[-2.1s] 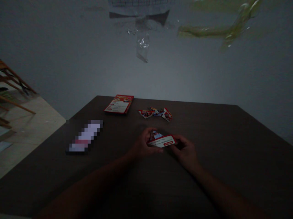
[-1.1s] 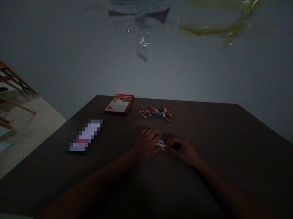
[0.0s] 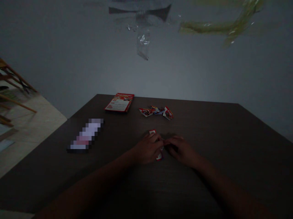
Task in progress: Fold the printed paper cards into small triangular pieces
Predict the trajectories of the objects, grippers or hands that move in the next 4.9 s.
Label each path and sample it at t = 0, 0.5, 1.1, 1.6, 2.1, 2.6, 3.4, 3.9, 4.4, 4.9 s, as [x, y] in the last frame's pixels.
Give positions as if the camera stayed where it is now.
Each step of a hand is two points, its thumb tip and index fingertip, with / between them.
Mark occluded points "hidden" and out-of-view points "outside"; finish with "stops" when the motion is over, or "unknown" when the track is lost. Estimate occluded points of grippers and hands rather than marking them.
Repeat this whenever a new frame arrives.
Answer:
folded printed paper card: [158, 145] [160, 146] [162, 141] [162, 142] [161, 141] [164, 142] stops
left hand: [160, 150]/[164, 148] [159, 155]/[163, 145] [156, 147]/[159, 145] [151, 157]/[159, 150] [154, 151]/[159, 142] [151, 151]/[162, 143] [159, 151]/[158, 149] [157, 149]/[158, 148] [155, 150]/[157, 141] [156, 149]/[156, 143]
right hand: [171, 148]/[163, 146] [166, 153]/[163, 152] [166, 153]/[163, 153] [166, 152]/[161, 146] [165, 152]/[161, 144] [169, 144]/[166, 144] [165, 150]/[161, 150] [164, 151]/[161, 151] [159, 149]/[161, 149] [162, 150]/[163, 148]

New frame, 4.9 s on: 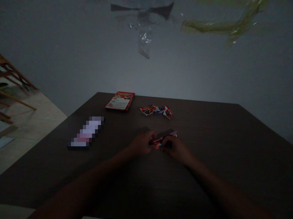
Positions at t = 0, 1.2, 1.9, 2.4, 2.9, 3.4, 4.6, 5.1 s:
left hand: [156, 147]/[156, 141] [157, 147]/[153, 147] [155, 147]/[152, 148] [156, 147]/[155, 146] [155, 143]/[154, 142] [156, 140]/[158, 133] [165, 151]/[166, 150] [164, 149]/[166, 148]
right hand: [162, 148]/[163, 146] [162, 148]/[164, 147] [162, 149]/[163, 147] [171, 153]/[165, 148] [178, 140]/[175, 137] [173, 142]/[171, 142] [171, 149]/[165, 140] [169, 148]/[164, 139]

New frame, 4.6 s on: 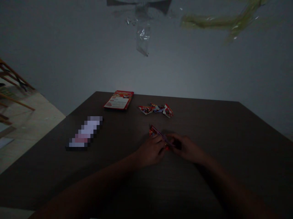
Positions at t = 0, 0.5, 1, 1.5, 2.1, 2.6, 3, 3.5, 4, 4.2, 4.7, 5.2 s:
folded printed paper card: [161, 137] [161, 137] [161, 136] [161, 137] [161, 136] [161, 138] [160, 136] [164, 133] [163, 130] stops
left hand: [165, 150]/[166, 150] [164, 148]/[166, 147] [161, 148]/[164, 148] [160, 148]/[163, 148] [160, 148]/[163, 149] [159, 149]/[162, 148] [144, 133]/[149, 130] [150, 132]/[152, 130] [151, 134]/[155, 131] [151, 133]/[154, 131] stops
right hand: [172, 149]/[165, 139] [169, 147]/[164, 138] [167, 147]/[165, 136] [170, 147]/[165, 136] [165, 147]/[165, 135] [171, 147]/[166, 140] [172, 141]/[172, 134] [177, 138]/[177, 130] [179, 133]/[181, 129] [180, 133]/[181, 128] [177, 136]/[175, 133] [177, 135]/[176, 134]

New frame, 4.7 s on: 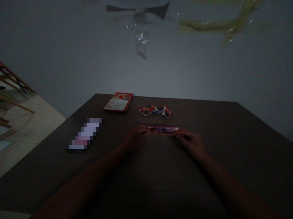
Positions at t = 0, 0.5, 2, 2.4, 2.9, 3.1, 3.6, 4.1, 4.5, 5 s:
folded printed paper card: [163, 130] [162, 130] [167, 135] [160, 140] [159, 141] [158, 142] stops
left hand: [149, 134]/[151, 134] [150, 133]/[151, 133] [156, 140]/[157, 138] [162, 156]/[167, 152] [165, 158]/[166, 156] [165, 155]/[165, 154] [164, 151]/[164, 152] [163, 151]/[162, 151] [160, 151]/[162, 152] [160, 151]/[162, 153]
right hand: [176, 136]/[174, 134] [176, 136]/[175, 135] [166, 144]/[165, 138] [164, 148]/[163, 141] [164, 151]/[165, 150] [169, 150]/[166, 151] [170, 153]/[168, 153] [168, 150]/[169, 153] [166, 150]/[170, 150] [171, 150]/[173, 150]

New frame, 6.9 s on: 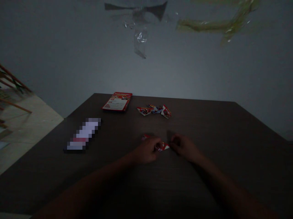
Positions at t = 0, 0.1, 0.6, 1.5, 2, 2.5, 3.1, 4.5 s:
folded printed paper card: [157, 144] [157, 144] [155, 143] [161, 140] stops
left hand: [156, 152]/[161, 150] [155, 151]/[160, 149] [150, 139]/[151, 136] [154, 141]/[156, 139] [154, 145]/[156, 146] [155, 149]/[153, 149] [152, 146]/[149, 149] [149, 146]/[150, 146]
right hand: [171, 144]/[172, 144] [168, 145]/[169, 143] [163, 148]/[163, 143] [158, 154]/[156, 148] [161, 150]/[157, 149] [160, 149]/[160, 149] [158, 146]/[160, 147] [167, 141]/[167, 142]

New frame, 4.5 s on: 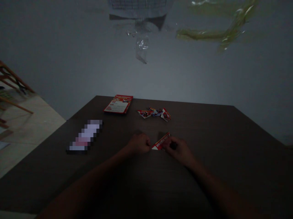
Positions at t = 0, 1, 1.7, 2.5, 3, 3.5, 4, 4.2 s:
left hand: [149, 148]/[149, 148] [157, 149]/[156, 145] [160, 151]/[161, 152] [154, 154]/[158, 153] [157, 154]/[159, 152] [155, 152]/[155, 146] stops
right hand: [166, 144]/[166, 145] [168, 137]/[165, 135] [168, 141]/[166, 137] [164, 148]/[160, 150] [164, 151]/[159, 151] [164, 149]/[160, 149] [161, 146]/[164, 142] [158, 148]/[163, 140]

